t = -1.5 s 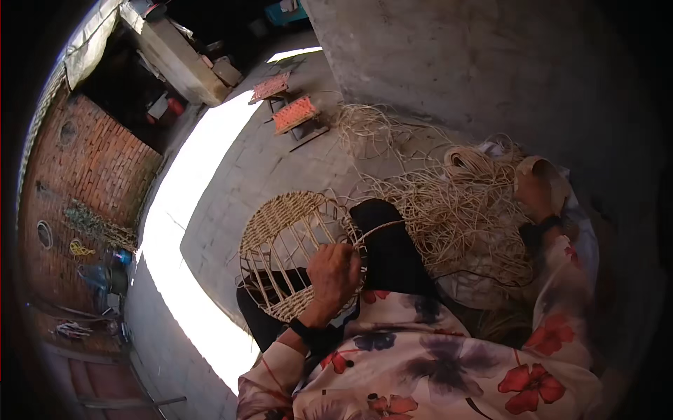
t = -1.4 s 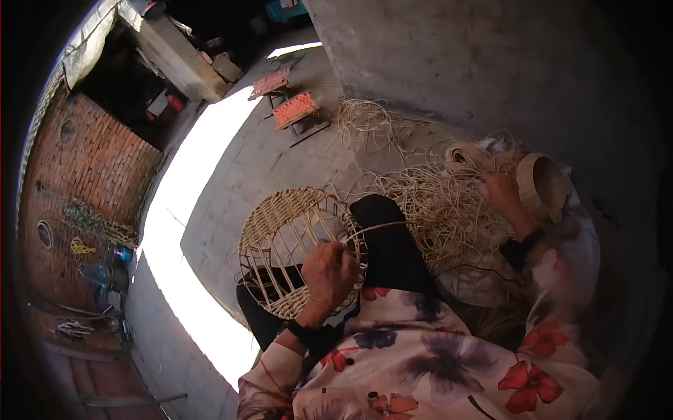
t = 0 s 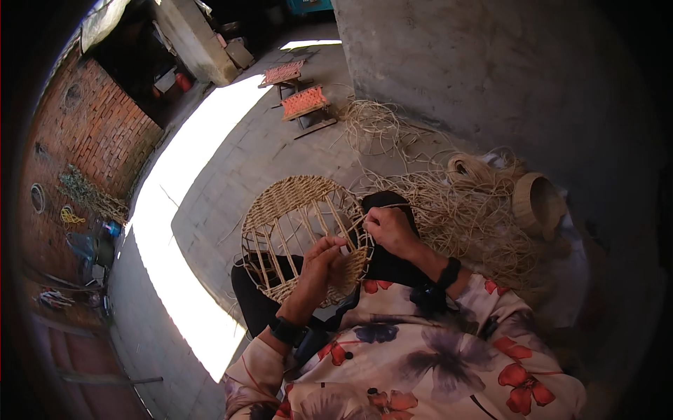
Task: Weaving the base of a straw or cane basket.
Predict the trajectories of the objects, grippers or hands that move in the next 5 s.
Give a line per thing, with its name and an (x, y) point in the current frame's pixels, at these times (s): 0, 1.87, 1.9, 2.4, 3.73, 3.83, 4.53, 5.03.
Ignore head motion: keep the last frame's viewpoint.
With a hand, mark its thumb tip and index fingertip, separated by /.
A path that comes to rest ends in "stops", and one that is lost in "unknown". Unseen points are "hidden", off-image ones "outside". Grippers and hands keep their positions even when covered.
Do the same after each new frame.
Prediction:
long straw weaving cord: (355, 225) (288, 251) (290, 250) (276, 264) (220, 313) (217, 321) (241, 300) (241, 300)
left hand: (339, 249)/(342, 243) (271, 257)/(276, 243) (276, 255)/(280, 240) (257, 259)/(264, 248) (149, 348)/(152, 340) (145, 363)/(148, 358) (298, 266)/(294, 259) (304, 274)/(305, 271)
right hand: (365, 224)/(371, 224) (307, 254)/(311, 252) (312, 251)/(317, 250) (304, 242)/(303, 235) (392, 201)/(390, 198) (403, 196)/(401, 194) (334, 257)/(327, 252) (356, 249)/(346, 245)

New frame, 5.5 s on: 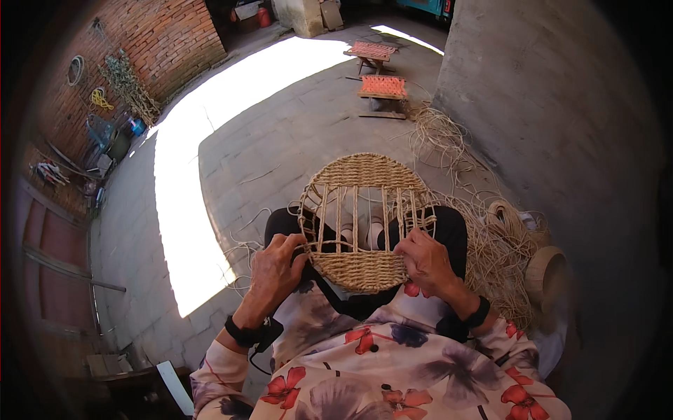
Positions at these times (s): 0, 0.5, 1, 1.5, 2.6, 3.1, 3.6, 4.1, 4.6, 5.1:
long straw weaving cord: (307, 245) (308, 253) (303, 251) (257, 254) (265, 266) (261, 266) (309, 248) (354, 226) (451, 244) (331, 238)
left hand: (304, 256)/(303, 242) (301, 256)/(299, 252) (300, 247)/(297, 246) (311, 252)/(304, 255) (318, 250)/(313, 250) (313, 251)/(314, 244) (302, 247)/(302, 242) (284, 246)/(285, 241) (307, 245)/(320, 235) (314, 252)/(324, 233)
right hand: (405, 256)/(397, 250) (358, 260)/(346, 250) (357, 254)/(345, 246) (324, 253)/(330, 244) (330, 242)/(305, 219) (328, 245)/(317, 237) (333, 244)/(328, 237) (463, 186)/(462, 184) (498, 219)/(496, 217) (354, 230)/(339, 224)

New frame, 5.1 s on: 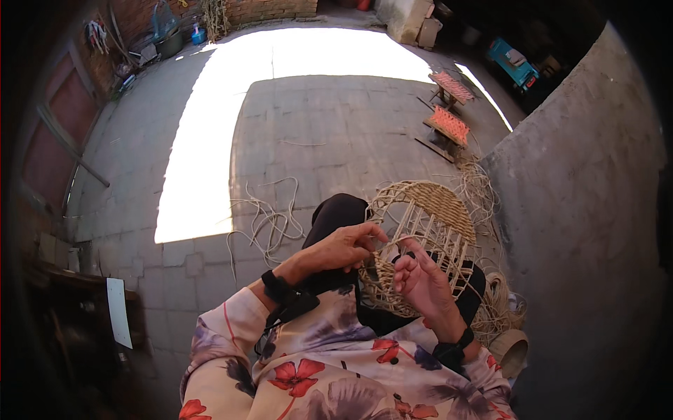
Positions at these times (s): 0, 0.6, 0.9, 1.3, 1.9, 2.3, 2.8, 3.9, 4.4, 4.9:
long straw weaving cord: (404, 253) (429, 251) (426, 254) (416, 266) (413, 257) (426, 247) (438, 269) (401, 238) stops
left hand: (367, 255)/(383, 242) (369, 253)/(384, 235) (368, 256)/(383, 235) (366, 252)/(380, 234) (366, 251)/(378, 233) (362, 247)/(377, 234) (355, 241)/(372, 232) (363, 259)/(364, 254) (364, 260)/(364, 257) (367, 252)/(363, 246)
right hand: (425, 255)/(403, 240) (408, 249)/(406, 262) (398, 257)/(402, 266) (389, 253)/(387, 247) (388, 246)/(386, 243) (402, 239)/(401, 241) (419, 259)/(415, 268) (382, 243)/(380, 234) (381, 252)/(375, 241) (379, 246)/(375, 233)

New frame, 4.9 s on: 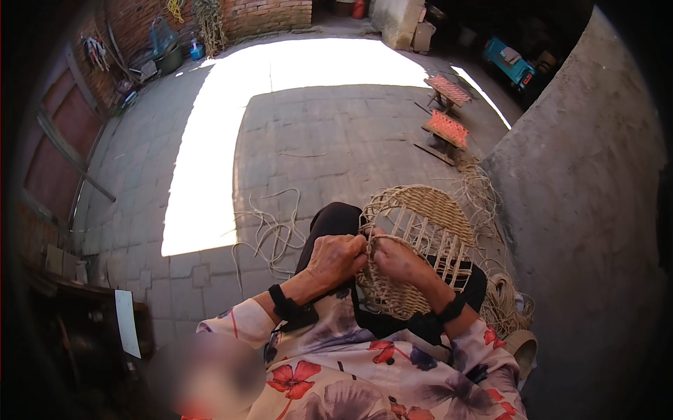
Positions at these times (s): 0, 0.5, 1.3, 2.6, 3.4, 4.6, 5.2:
long straw weaving cord: (393, 238) (388, 236) (280, 225) (418, 262) (461, 292) (379, 263) (389, 262)
left hand: (364, 258)/(359, 252) (357, 251)/(357, 237) (194, 194)/(184, 191) (357, 251)/(354, 251) (358, 252)/(356, 252) (352, 250)/(367, 244) (356, 266)/(364, 263)
right hand: (375, 252)/(371, 238) (381, 258)/(378, 238) (388, 260)/(389, 249) (482, 274)/(480, 254) (383, 264)/(392, 256) (396, 273)/(404, 264) (409, 264)/(414, 267)

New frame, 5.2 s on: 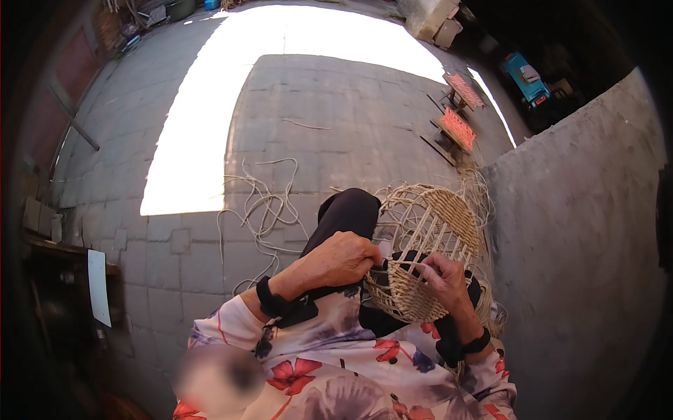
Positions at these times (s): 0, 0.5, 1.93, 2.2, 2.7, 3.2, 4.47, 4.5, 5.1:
long straw weaving cord: (402, 262) (383, 250) (377, 251) (393, 247) (437, 254) (465, 280) (400, 240) (406, 242) (441, 232)
left hand: (370, 262)/(377, 260) (387, 243)/(380, 258) (371, 262)/(377, 258) (371, 251)/(374, 247) (391, 263)/(393, 257) (391, 257)/(389, 251) (392, 262)/(389, 260) (392, 262)/(389, 260) (414, 270)/(409, 266)
right hand: (420, 267)/(424, 271) (378, 271)/(370, 258) (387, 257)/(388, 252) (411, 239)/(415, 235) (473, 262)/(474, 244) (507, 304)/(505, 315) (396, 244)/(395, 233) (403, 248)/(402, 239) (444, 239)/(436, 240)

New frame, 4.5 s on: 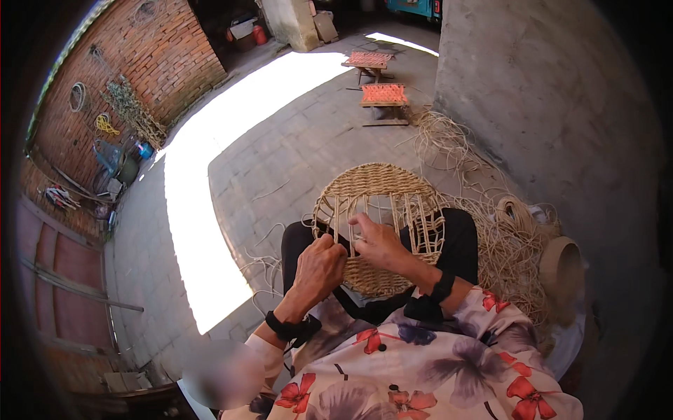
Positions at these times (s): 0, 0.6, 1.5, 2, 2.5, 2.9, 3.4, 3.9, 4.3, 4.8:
round woven straw basket frame: (379, 228) (377, 227) (377, 227) (386, 227) (381, 227) (394, 225) (387, 225) (388, 226) (394, 222) (399, 220)
long straw weaving cord: (350, 233) (372, 203) (405, 223) (396, 227) (413, 225) (443, 224) (434, 246) (442, 251) (446, 252) (459, 245)
left hand: (344, 257)/(341, 257) (373, 249)/(366, 250) (399, 246)/(392, 247) (404, 253)/(398, 248) (399, 254)/(395, 245) (439, 225)/(436, 225) (423, 248)/(418, 248) (425, 248)/(424, 246) (426, 242)/(427, 238) (423, 237)/(427, 233)
right hand: (354, 238)/(353, 231) (378, 207)/(377, 212) (414, 209)/(414, 210) (403, 231)/(406, 227) (433, 233)/(437, 224) (448, 227)/(451, 226) (440, 250)/(445, 246) (451, 257)/(455, 256) (457, 259)/(459, 252) (477, 250)/(480, 244)

